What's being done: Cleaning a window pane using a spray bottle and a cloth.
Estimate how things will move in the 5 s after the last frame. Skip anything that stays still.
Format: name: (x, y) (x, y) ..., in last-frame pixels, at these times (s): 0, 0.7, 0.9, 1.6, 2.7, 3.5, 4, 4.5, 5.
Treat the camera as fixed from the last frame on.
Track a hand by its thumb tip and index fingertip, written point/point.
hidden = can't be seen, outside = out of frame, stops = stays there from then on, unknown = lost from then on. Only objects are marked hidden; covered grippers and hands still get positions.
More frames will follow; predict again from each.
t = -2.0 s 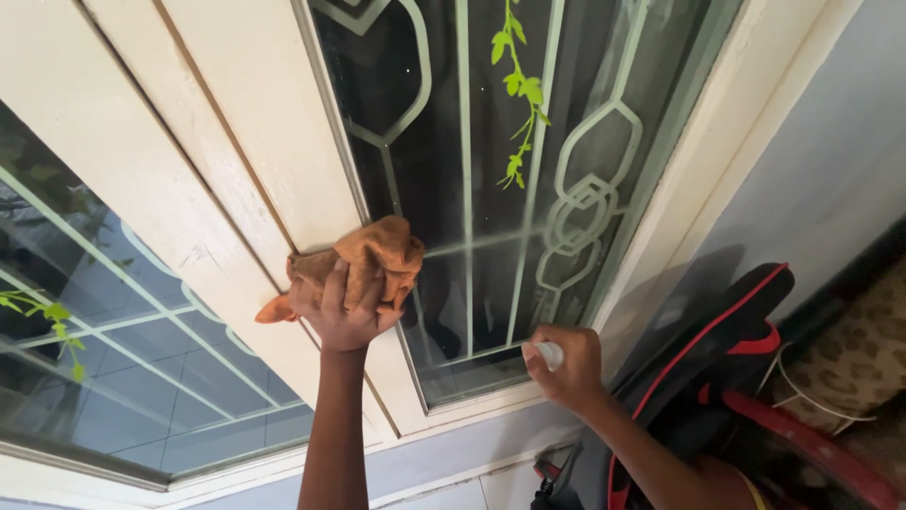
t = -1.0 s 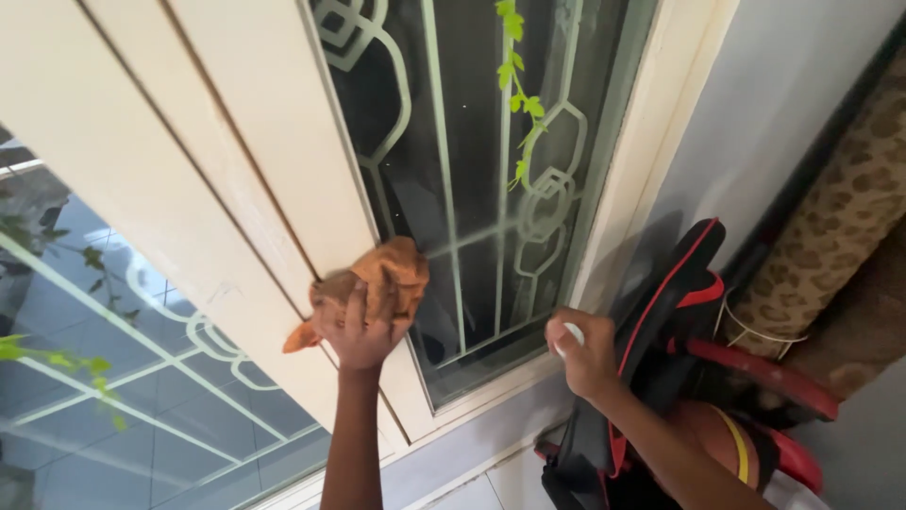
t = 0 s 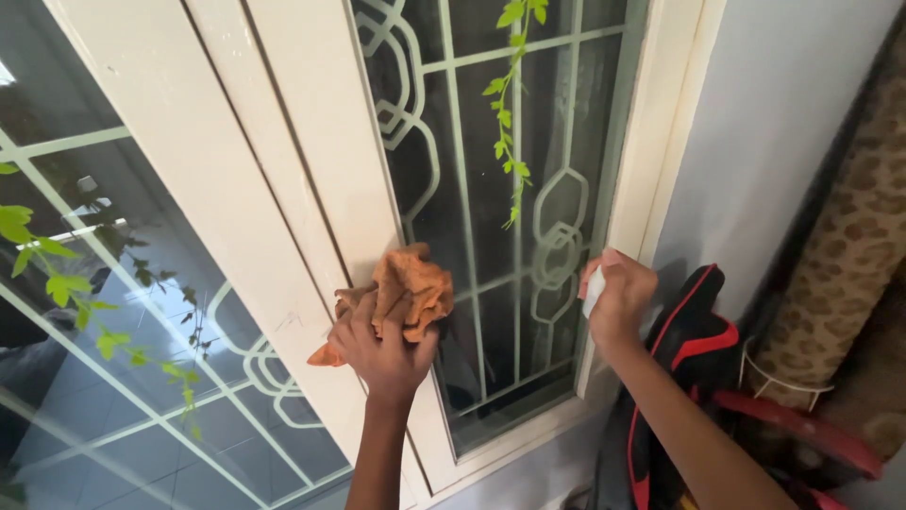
orange cleaning cloth: (396, 297) (463, 269) (444, 285) (410, 301) (429, 128) (456, 181) (438, 112) (462, 131) (463, 123)
small white spray bottle: (595, 290) (633, 234) (606, 239) (577, 248) (638, 143) (622, 134) (617, 141) (619, 138) (593, 123)
left hand: (428, 318)/(405, 299) (494, 288)/(474, 268) (476, 304)/(455, 284) (443, 318)/(424, 297) (443, 134)/(431, 94) (499, 175)/(465, 171) (478, 120)/(447, 104) (501, 135)/(454, 102) (506, 121)/(472, 113)
right hand: (617, 253)/(590, 280) (634, 218)/(621, 240) (605, 220)/(589, 244) (589, 222)/(565, 246) (617, 133)/(643, 88) (603, 129)/(641, 71) (598, 133)/(637, 78) (601, 131)/(638, 81) (578, 120)/(601, 77)

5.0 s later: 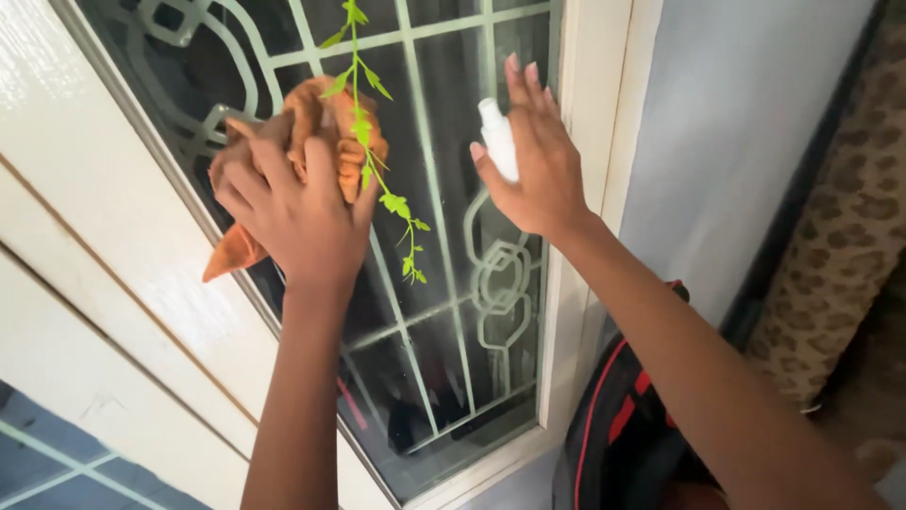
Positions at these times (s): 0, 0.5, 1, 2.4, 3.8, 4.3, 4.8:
orange cleaning cloth: (304, 156) (258, 149) (327, 218) (321, 201) (325, 223) (261, 149) (282, 177)
left hand: (369, 151)/(319, 141) (317, 157)/(247, 111) (387, 206)/(337, 193) (374, 187)/(323, 162) (394, 210)/(345, 202) (332, 133)/(247, 113) (353, 158)/(267, 132)
right hand: (479, 144)/(506, 84) (481, 140)/(502, 112) (479, 145)/(502, 119) (480, 145)/(502, 122) stops

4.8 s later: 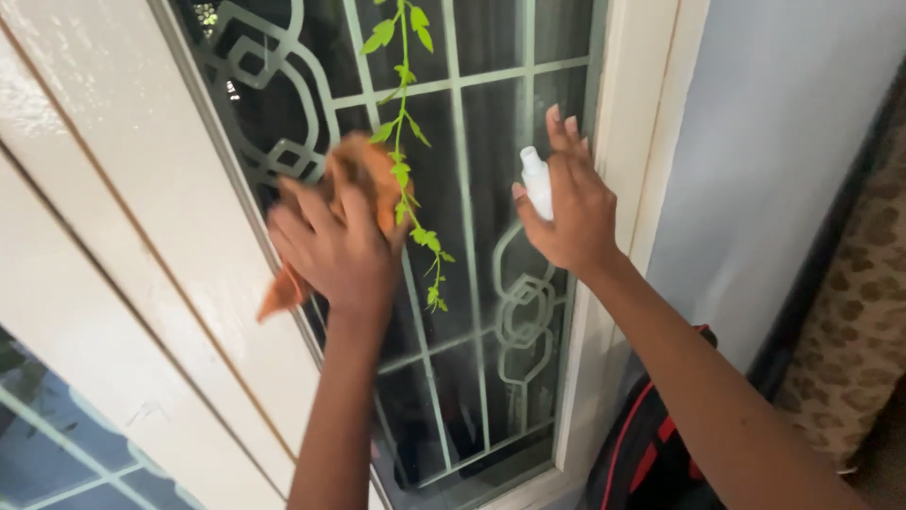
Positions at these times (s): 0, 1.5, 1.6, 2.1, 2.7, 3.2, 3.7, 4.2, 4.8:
orange cleaning cloth: (347, 205) (336, 103) (342, 124) (367, 221) (404, 335) (371, 172) (392, 295) (364, 239) (341, 160)
left hand: (411, 191)/(338, 166) (405, 102)/(328, 62) (406, 121)/(327, 82) (402, 205)/(357, 170) (443, 324)/(401, 303) (439, 177)/(382, 151) (446, 290)/(402, 276) (422, 236)/(363, 215) (403, 146)/(349, 134)

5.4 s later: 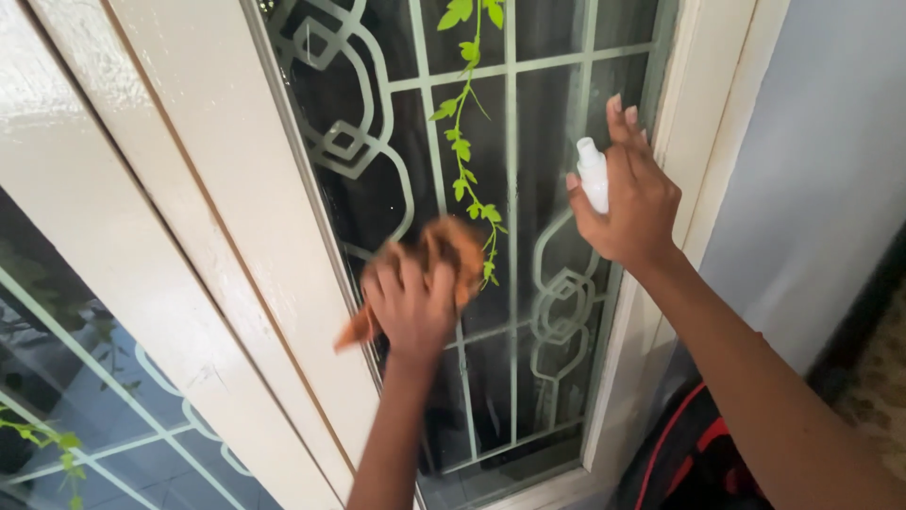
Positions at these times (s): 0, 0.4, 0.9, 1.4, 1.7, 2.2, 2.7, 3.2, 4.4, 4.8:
orange cleaning cloth: (425, 272) (382, 136) (426, 277) (427, 115) (438, 242) (456, 158) (510, 223) (535, 139) (588, 129) (617, 184)
small white spray bottle: (595, 180) (595, 177) (597, 177) (601, 182) (603, 183) (604, 186) (662, 192) (682, 214) (690, 213) (710, 208)
left hand: (453, 262)/(436, 245) (443, 113)/(378, 95) (450, 269)/(434, 256) (469, 107)/(437, 69) (488, 246)/(466, 229) (515, 146)/(470, 115) (545, 233)/(530, 187) (585, 143)/(554, 109) (623, 118)/(596, 72) (646, 213)/(657, 166)
right hand: (581, 173)/(601, 154) (578, 175)/(601, 161) (579, 174)/(603, 156) (587, 175)/(609, 163) (590, 175)/(611, 157) (594, 179)/(613, 158) (641, 190)/(667, 170) (664, 212)/(681, 190) (669, 213)/(684, 192) (684, 210)/(704, 147)

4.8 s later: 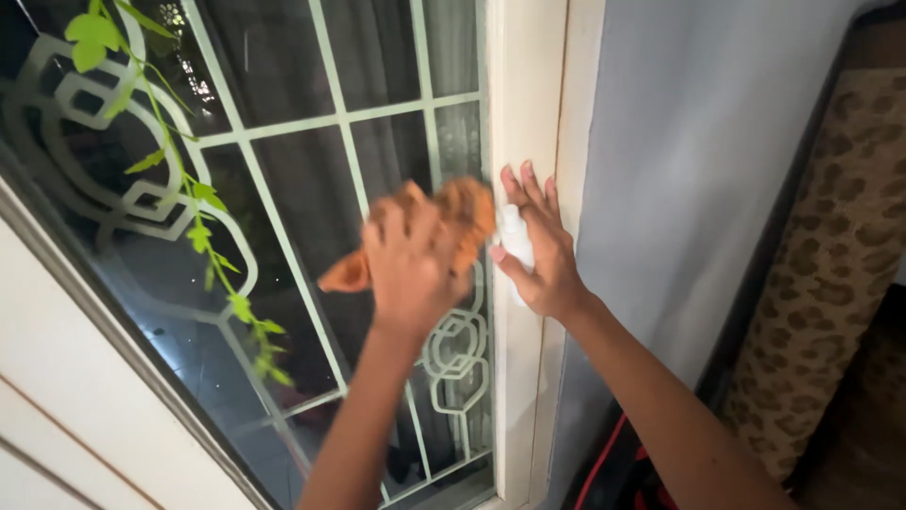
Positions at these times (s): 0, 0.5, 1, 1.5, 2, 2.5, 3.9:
orange cleaning cloth: (428, 229) (419, 183) (452, 313) (401, 195) (428, 312) (244, 262) (313, 282)
left hand: (462, 253)/(458, 210) (452, 192)/(443, 147) (491, 329)/(479, 285) (443, 201)/(427, 161) (458, 325)/(457, 280) (290, 242)/(258, 234) (342, 271)/(303, 246)
right hand: (492, 249)/(502, 188) (496, 245)/(511, 176) (501, 240)/(510, 176) (493, 243)/(508, 174) (493, 246)/(508, 178) (492, 243)/(506, 175) (487, 243)/(499, 214)

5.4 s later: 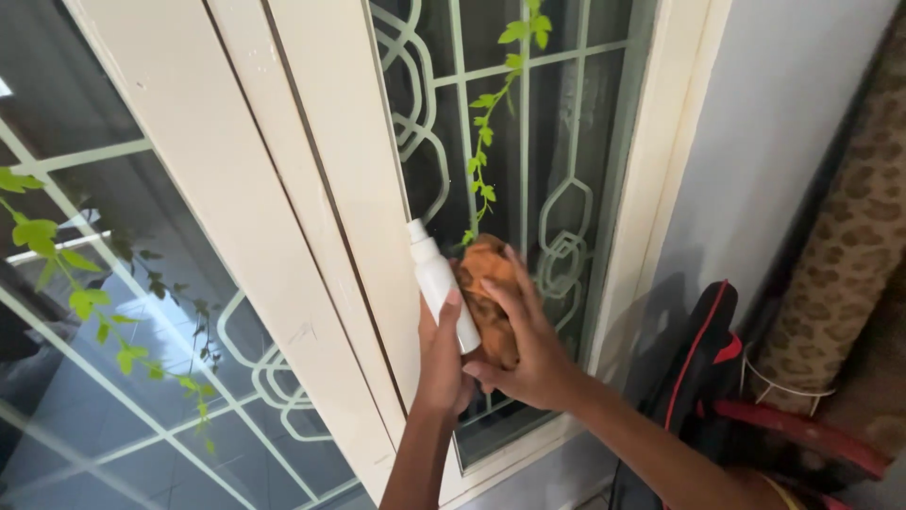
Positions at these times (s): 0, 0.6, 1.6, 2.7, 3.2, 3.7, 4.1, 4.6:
orange cleaning cloth: (488, 297) (530, 183) (589, 122) (561, 151) (518, 131) (504, 199) (494, 188) (495, 133)
small white spray bottle: (443, 290) (328, 203) (404, 210) (408, 206) (416, 225) (392, 205) stops
left hand: (447, 290)/(450, 262) (369, 243)/(346, 219) (437, 231)/(428, 204) (435, 230)/(433, 202) (439, 246)/(438, 217) (418, 236)/(421, 206) stops
right hand: (475, 353)/(491, 278) (520, 204)/(531, 173) (589, 110)/(600, 91) (512, 159)/(534, 136) (470, 124)/(486, 126) (452, 222)/(467, 214) (445, 184)/(453, 201) (449, 130)/(467, 111)

